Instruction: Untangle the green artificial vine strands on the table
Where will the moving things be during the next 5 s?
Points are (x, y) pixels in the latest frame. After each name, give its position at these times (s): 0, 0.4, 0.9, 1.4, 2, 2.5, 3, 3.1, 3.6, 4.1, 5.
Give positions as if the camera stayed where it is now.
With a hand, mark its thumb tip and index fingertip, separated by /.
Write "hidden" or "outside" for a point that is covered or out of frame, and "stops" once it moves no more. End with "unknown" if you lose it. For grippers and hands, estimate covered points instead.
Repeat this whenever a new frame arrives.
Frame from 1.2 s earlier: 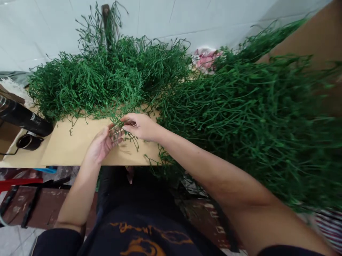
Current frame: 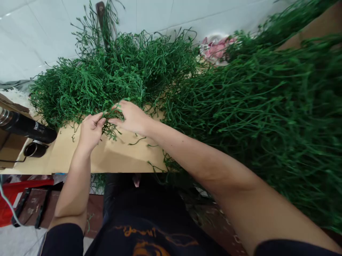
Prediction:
tangled bunch of green vine strands: (111, 122) (108, 120) (115, 125) (118, 125) (120, 127) (120, 130) (128, 127) (126, 128) (130, 127) (128, 130) (132, 128)
left hand: (104, 118)/(107, 117) (98, 113)/(99, 117) (113, 110)/(107, 124) (116, 114)/(113, 123) (119, 119)/(120, 124) (114, 122)/(115, 129) (125, 116)/(124, 125) (126, 115)/(120, 126) (127, 116)/(128, 125) (126, 116)/(127, 122) (132, 116)/(130, 121)
right hand: (112, 120)/(112, 113) (116, 110)/(117, 112) (116, 111)/(122, 117) (118, 113)/(122, 117) (124, 111)/(127, 115) (157, 65)/(160, 76) (157, 90)/(166, 94) (124, 119)/(134, 115) (138, 89)/(141, 98) (235, 31)/(215, 46) (139, 112)/(144, 118)

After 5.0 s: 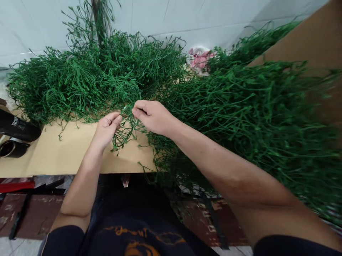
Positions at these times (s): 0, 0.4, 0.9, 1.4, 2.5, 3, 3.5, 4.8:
tangled bunch of green vine strands: (125, 128) (129, 125) (125, 130) (128, 128) (132, 124) (124, 126) (125, 120) (125, 118)
left hand: (125, 116)/(123, 121) (124, 115)/(124, 125) (119, 113)/(120, 121) (130, 117)/(129, 119) (137, 116)/(131, 116) (124, 117)/(124, 114) (122, 106)/(122, 105) (119, 99)/(119, 102)
right hand: (132, 112)/(137, 118) (139, 94)/(141, 99) (154, 96)/(158, 101) (133, 110)/(137, 116) (155, 100)/(154, 103) (137, 102)/(135, 106) (155, 97)/(163, 89) (189, 83)/(208, 57)

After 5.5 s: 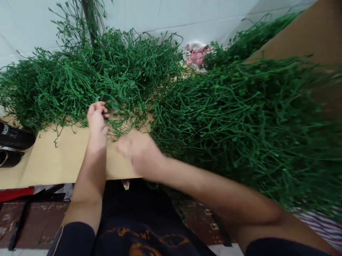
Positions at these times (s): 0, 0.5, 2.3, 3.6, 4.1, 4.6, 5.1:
tangled bunch of green vine strands: (116, 119) (121, 120) (121, 117) (113, 115) (114, 119) (123, 113) (119, 114)
left hand: (101, 103)/(103, 106) (105, 95)/(109, 96) (100, 86)/(107, 82) (89, 91)/(90, 87) (100, 92)/(100, 88) (106, 83)/(107, 81) (97, 87)/(100, 84)
right hand: (118, 148)/(119, 153) (181, 91)/(182, 81) (174, 92)/(175, 88) unknown

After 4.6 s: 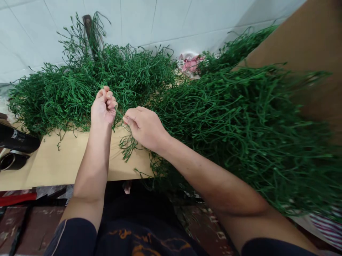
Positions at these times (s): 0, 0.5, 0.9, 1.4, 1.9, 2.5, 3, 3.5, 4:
tangled bunch of green vine strands: (120, 117) (116, 118) (114, 119) (111, 118) (107, 117) (107, 117) (105, 118) (102, 119) (100, 119)
left hand: (105, 92)/(105, 90) (97, 95)/(99, 93) (97, 96)/(99, 94) (92, 96)/(93, 96) (86, 97)/(83, 94) (82, 99)/(80, 97) (84, 97)/(81, 95) (84, 96)/(83, 95) (74, 94)/(70, 92)
right hand: (126, 118)/(127, 126) (125, 118)/(128, 118) (119, 120)/(121, 123) (115, 144)/(117, 147) (199, 83)/(198, 78) (111, 141)/(110, 144) (114, 111)/(111, 113) (106, 124)/(110, 130) (112, 125)/(114, 131)

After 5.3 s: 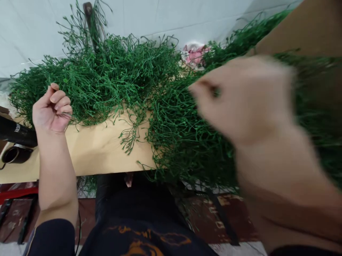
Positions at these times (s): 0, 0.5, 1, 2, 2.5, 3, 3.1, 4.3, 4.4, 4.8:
tangled bunch of green vine strands: (77, 114) (122, 121) (122, 97) (123, 109) (114, 119) (112, 115) (114, 115) (108, 123) stops
left hand: (52, 86)/(50, 85) (54, 119)/(53, 111) (122, 104)/(114, 96) (124, 108)/(121, 118) (119, 112)/(115, 123) (113, 100)/(108, 113) (114, 99)/(109, 113) (110, 113)/(102, 122) (111, 112)/(103, 121) (114, 113)/(107, 123)
right hand: (189, 94)/(180, 103) (124, 119)/(126, 124) (130, 71)/(128, 87) (134, 57)/(133, 81) (203, 20)/(187, 32) (191, 55)/(187, 48) (158, 77)/(158, 63) (207, 55)/(219, 40) (194, 61)/(201, 46) (130, 94)/(138, 103)

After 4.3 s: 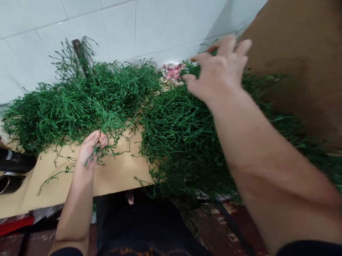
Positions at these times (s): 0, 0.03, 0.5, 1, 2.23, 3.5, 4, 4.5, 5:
tangled bunch of green vine strands: (102, 144) (102, 144) (103, 146) (99, 146) (100, 149) (101, 152) (106, 148) (107, 148) (109, 151)
left hand: (102, 135)/(96, 143) (103, 134)/(97, 142) (105, 135)/(100, 144) (96, 135)/(91, 144) (93, 136)/(91, 146) (96, 135)/(93, 145) (98, 129)/(97, 140) (102, 130)/(104, 136) (108, 134)/(110, 140)
right hand: (181, 79)/(188, 67) (171, 84)/(175, 72) (120, 115)/(128, 122) unknown

